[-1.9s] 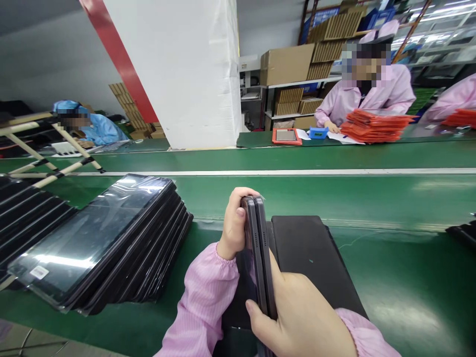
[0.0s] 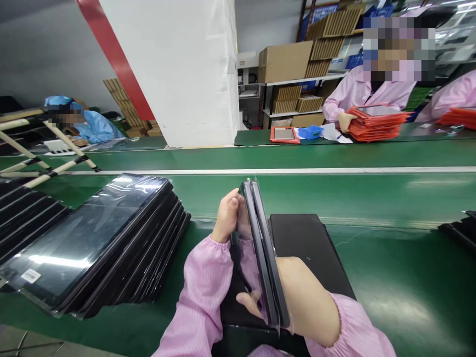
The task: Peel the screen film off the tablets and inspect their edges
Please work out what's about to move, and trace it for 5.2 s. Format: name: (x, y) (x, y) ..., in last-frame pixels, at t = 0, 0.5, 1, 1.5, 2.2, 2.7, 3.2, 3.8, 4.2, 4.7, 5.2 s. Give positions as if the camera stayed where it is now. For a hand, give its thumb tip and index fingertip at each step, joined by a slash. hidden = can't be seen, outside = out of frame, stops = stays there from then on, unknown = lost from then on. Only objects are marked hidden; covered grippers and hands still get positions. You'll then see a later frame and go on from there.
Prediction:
dark gray tablet: (270, 253) (283, 259) (284, 250) (285, 250) (284, 273) (256, 291) (280, 275) (304, 260) (314, 268) (310, 263) (317, 273)
dark gray tablet: (254, 253) (265, 258) (266, 250) (267, 250) (265, 271) (244, 293) (261, 274) (273, 254) (279, 259) (276, 254) (280, 258)
left hand: (233, 197)/(243, 207) (243, 203)/(247, 209) (247, 200)/(246, 211) (246, 199)/(245, 210) (246, 207)/(250, 214) (234, 241)/(246, 251) (243, 191)/(244, 211) (265, 181)/(262, 202) (270, 188)/(266, 207) (269, 186)/(266, 205) (273, 191)/(268, 208)
right hand: (249, 286)/(244, 260) (260, 298)/(271, 302) (256, 293)/(272, 292) (257, 293)/(275, 290) (255, 304)/(258, 288) (277, 277)/(262, 312) (267, 268)/(267, 276) (310, 245)/(302, 242) (320, 250)/(320, 256) (317, 255)/(315, 248) (342, 214)/(330, 233)

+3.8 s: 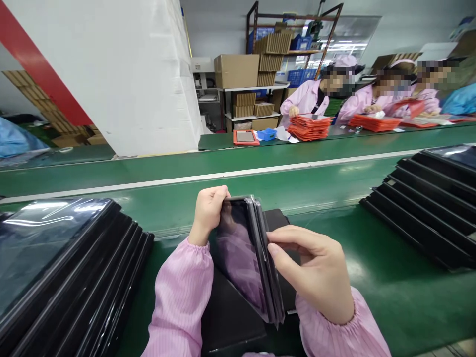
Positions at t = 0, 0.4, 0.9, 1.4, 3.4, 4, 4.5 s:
dark gray tablet: (268, 258) (277, 263) (273, 259) (282, 265) (230, 253) (224, 258) (310, 235)
dark gray tablet: (242, 258) (248, 261) (245, 257) (249, 260) (219, 273) (204, 326) (204, 250)
left hand: (225, 185)/(226, 207) (232, 191)/(231, 211) (231, 189)/(230, 208) (235, 194)/(233, 211) (220, 285)/(222, 271) (209, 293)/(214, 268) (198, 268)/(197, 263)
right hand: (271, 243)/(262, 242) (280, 245)/(279, 252) (278, 250)/(275, 244) (292, 208)/(285, 228) (216, 299)/(219, 311) (255, 273)/(254, 267) (334, 274)/(339, 260)

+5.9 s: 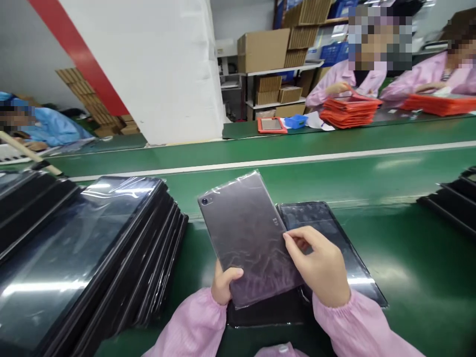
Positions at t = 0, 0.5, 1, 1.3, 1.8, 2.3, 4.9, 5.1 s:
dark gray tablet: (331, 243) (331, 243) (331, 243) (331, 243) (331, 243) (319, 257) (350, 271) (350, 271)
dark gray tablet: (249, 239) (256, 239) (256, 241) (255, 243) (261, 262) (255, 271) (261, 299) (261, 277)
clear screen film: hidden hidden hidden hidden hidden (255, 271) (261, 299) (261, 277)
clear screen film: (331, 243) (331, 243) (331, 243) (331, 243) (331, 243) (319, 257) hidden hidden
right hand: (288, 235)/(286, 241) (226, 329)/(226, 344) (268, 282)/(272, 296) (299, 244)/(298, 230) (270, 302)/(259, 260) (345, 247)/(345, 244) unknown

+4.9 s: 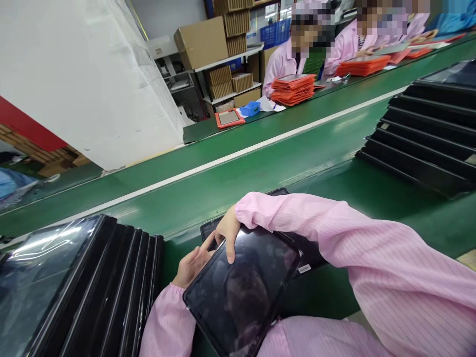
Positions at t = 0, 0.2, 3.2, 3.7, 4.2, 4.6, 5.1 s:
dark gray tablet: (306, 250) (306, 250) (306, 250) (306, 250) (306, 250) (284, 231) (285, 231)
dark gray tablet: (242, 288) (235, 269) hidden hidden (230, 260) (238, 262) (236, 260)
clear screen film: (242, 288) (235, 269) hidden hidden (230, 260) (238, 262) (236, 260)
clear screen film: hidden hidden (294, 230) (294, 230) (294, 230) (284, 232) (286, 232)
left hand: (202, 240)/(220, 232) (169, 243)/(204, 228) unknown

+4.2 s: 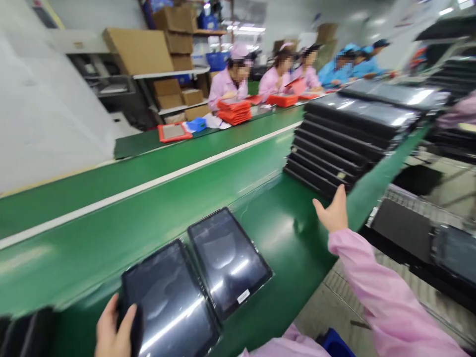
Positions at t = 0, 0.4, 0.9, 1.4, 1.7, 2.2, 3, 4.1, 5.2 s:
dark gray tablet: (228, 260) (217, 258) (215, 260) (217, 262) (217, 254) (219, 246) (222, 247) (207, 258) (207, 258)
dark gray tablet: (165, 305) (173, 307) (170, 305) (169, 305) (169, 295) (172, 283) (166, 291) (169, 293) (161, 295)
clear screen film: (165, 305) (179, 304) (179, 302) (178, 301) (177, 289) (184, 272) (178, 285) (195, 285) (217, 265)
clear screen film: (228, 260) (221, 256) (221, 258) (221, 260) (220, 252) (222, 243) (224, 246) (211, 258) (211, 258)
left hand: (132, 302)/(111, 289) (134, 305)/(118, 293) (136, 303)/(119, 292) (137, 304)/(122, 291) (138, 295)/(120, 283) (133, 295)/(134, 285) (133, 297)/(126, 280) (116, 310)/(123, 302) (110, 327)/(124, 296)
right hand: (311, 199)/(337, 185) (235, 253)/(236, 231) (240, 256)/(237, 234) (238, 256)/(237, 234) (236, 244)/(237, 224) (224, 225)/(232, 214) (224, 221)/(224, 217) (168, 236)/(169, 234) (174, 231)/(177, 228)

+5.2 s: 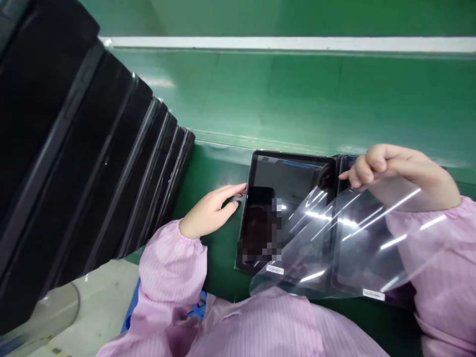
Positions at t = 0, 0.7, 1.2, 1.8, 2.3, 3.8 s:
clear screen film: (335, 238) (281, 215) (258, 212) (253, 214) (251, 222) (289, 222)
clear screen film: (372, 243) (372, 243) (372, 243) (372, 243) (372, 243) (442, 265)
left hand: (235, 202)/(249, 186) (247, 214)/(243, 179) (253, 222)/(247, 190) (249, 221)/(247, 194) unknown
right hand: (364, 171)/(380, 173) (337, 171)/(343, 157) (313, 153)/(304, 135) (275, 233)/(260, 185) (379, 295)/(348, 254) outside

